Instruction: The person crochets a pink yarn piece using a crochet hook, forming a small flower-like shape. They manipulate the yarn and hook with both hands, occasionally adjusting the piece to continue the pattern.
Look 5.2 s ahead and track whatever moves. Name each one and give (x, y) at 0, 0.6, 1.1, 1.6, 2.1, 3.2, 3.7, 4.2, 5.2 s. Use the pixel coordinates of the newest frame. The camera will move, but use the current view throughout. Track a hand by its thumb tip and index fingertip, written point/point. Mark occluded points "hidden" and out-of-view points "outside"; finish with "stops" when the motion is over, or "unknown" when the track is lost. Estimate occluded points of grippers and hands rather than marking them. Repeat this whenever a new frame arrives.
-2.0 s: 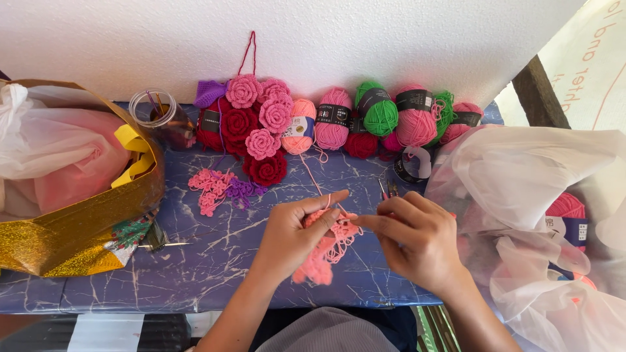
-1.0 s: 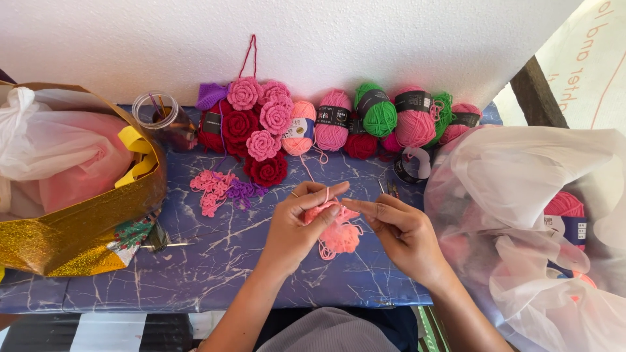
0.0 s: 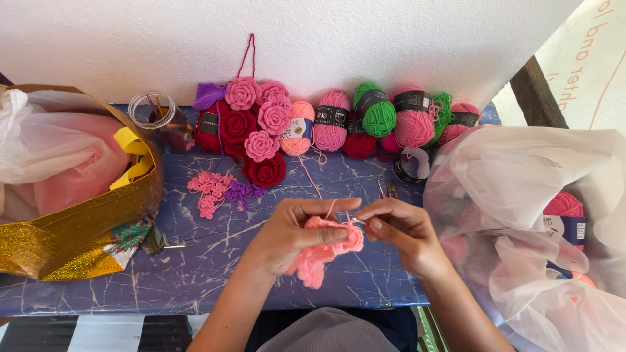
peach-pink crochet piece: (325, 247) (340, 210) (333, 239) (335, 234) (335, 216) (336, 214) (341, 220) (337, 224) (331, 227)
red-handled crochet hook: (360, 222) (353, 213) (371, 213) (358, 206) (354, 213) (355, 203) (353, 207) (359, 207) (370, 208)
left hand: (351, 240)/(354, 202) (341, 216)/(351, 203) (343, 213)/(340, 187) (339, 206)/(339, 186) (345, 214)/(348, 191) (343, 217)/(354, 200) (344, 220)/(361, 201) (357, 220)/(358, 195) (345, 208)/(332, 176)
right hand: (373, 221)/(359, 218) (361, 217)/(348, 208) (379, 211)/(357, 211) (360, 208)/(345, 198) (356, 211)/(344, 203) (362, 210)/(355, 188) (359, 215)/(347, 203) (366, 209)/(362, 207) (363, 209)/(375, 201)

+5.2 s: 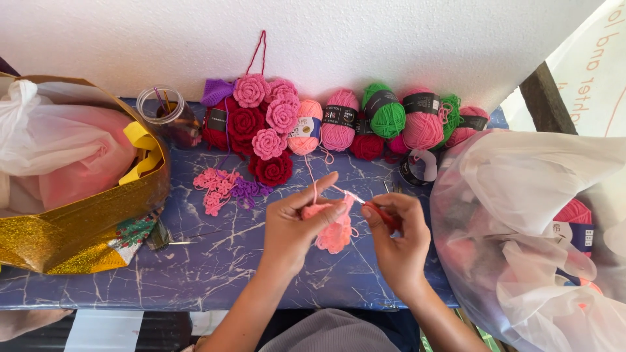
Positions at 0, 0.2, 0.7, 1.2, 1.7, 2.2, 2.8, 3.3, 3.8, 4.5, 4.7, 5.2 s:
peach-pink crochet piece: (333, 227) (330, 235) (330, 225) (332, 227) (328, 227) (329, 230) (322, 238) (327, 232) (336, 217) (327, 218) (325, 226) (332, 226)
red-handled crochet hook: (372, 208) (375, 211) (372, 209) (367, 207) (362, 205) (357, 206) (364, 209) (373, 207) (365, 207) (363, 203) (358, 206) (373, 205)
left hand: (347, 208)/(334, 176) (341, 205)/(332, 179) (335, 205)/(327, 174) (342, 207)/(344, 182) (331, 202)/(324, 174) (344, 211)/(348, 194) (347, 214)/(341, 185) (339, 208)/(332, 178) (335, 204)/(331, 178) (331, 203)/(329, 178) (346, 209)/(343, 180) (344, 203)/(334, 172)
right hand: (365, 209)/(377, 201) (373, 210)/(371, 195) (371, 208)/(370, 190) (373, 204)/(355, 204) (361, 205)/(351, 197) (364, 208)/(352, 198) (371, 208)/(352, 201) (372, 207)/(370, 199) (368, 208)/(355, 203) (369, 203)/(355, 188) (360, 206)/(344, 194) (367, 204)/(370, 197)

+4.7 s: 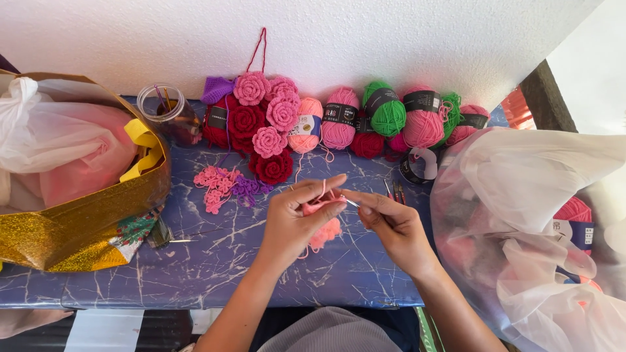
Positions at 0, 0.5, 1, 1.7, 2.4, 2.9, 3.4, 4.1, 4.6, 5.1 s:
peach-pink crochet piece: (325, 225) (332, 225) (334, 222) (338, 226) (332, 223) (340, 218) (348, 210) (334, 212) (338, 225) (329, 224)
red-handled crochet hook: (358, 205) (373, 204) (373, 203) (372, 205) (362, 204) (360, 196) (363, 197) (364, 202) (352, 200) (363, 199)
left hand: (346, 208)/(343, 179) (344, 202)/(334, 172) (345, 212)/(341, 176) (346, 205)/(346, 183) (338, 202)/(338, 175) (351, 210)/(359, 186) (353, 215)/(370, 204) (344, 202)/(346, 175) (349, 207)/(356, 182) (353, 205)/(348, 171)
right hand: (361, 205)/(344, 193) (367, 203)/(370, 196) (367, 204)/(379, 185) (377, 201)/(358, 201) (366, 204)/(347, 192) (367, 198)/(365, 194) (370, 203)/(362, 185) (370, 204)/(360, 195) (355, 202)/(359, 188) (369, 198)/(354, 185)

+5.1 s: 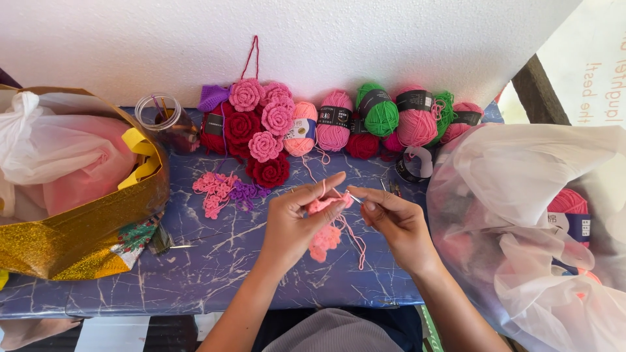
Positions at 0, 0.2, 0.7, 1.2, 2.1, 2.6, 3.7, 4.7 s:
peach-pink crochet piece: (326, 228) (340, 238) (333, 249) (329, 237) (338, 227) (331, 230) (336, 227) (338, 218)
red-handled crochet hook: (359, 201) (352, 206) (353, 207) (358, 212) (357, 203) (358, 205) (373, 205) (364, 208)
left hand: (349, 208)/(343, 175) (347, 216)/(368, 206) (349, 219)/(371, 211) (341, 219)/(355, 190) (337, 204)/(338, 185) (346, 210)/(354, 186) (344, 212)/(336, 171) (354, 214)/(342, 175)
right hand: (365, 201)/(350, 189) (361, 205)/(352, 204) (361, 210)/(349, 192) (366, 214)/(354, 196) (358, 202)/(347, 186) (364, 204)/(352, 196) (363, 206)/(372, 195) (369, 208)/(363, 208)

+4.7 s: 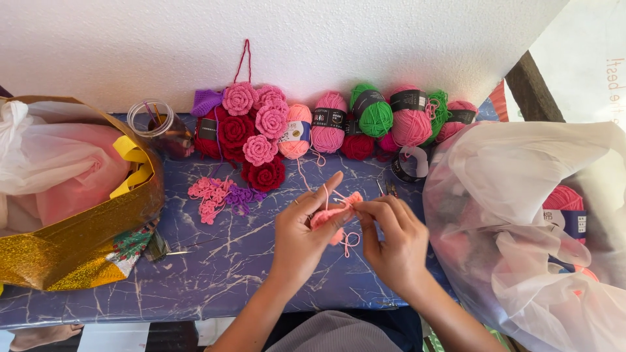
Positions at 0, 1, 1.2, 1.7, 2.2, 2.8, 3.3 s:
peach-pink crochet piece: (335, 218) (343, 232) (331, 240) (327, 245) (327, 234) (338, 223) (345, 226)
red-handled crochet hook: (360, 207) (361, 216) (356, 208) (366, 214) (354, 220) (365, 200) (379, 205)
left hand: (350, 214)/(337, 175) (346, 221)/(338, 177) (352, 214)/(355, 185) (340, 219)/(342, 192) (346, 222)/(346, 179) (346, 215)/(351, 188) (352, 212)/(352, 195)
right hand: (365, 208)/(359, 208) (364, 216)/(346, 208) (363, 210)/(363, 205) (371, 211)/(358, 210) (363, 227)/(347, 218) (372, 206)/(361, 195) (390, 206)/(366, 200)

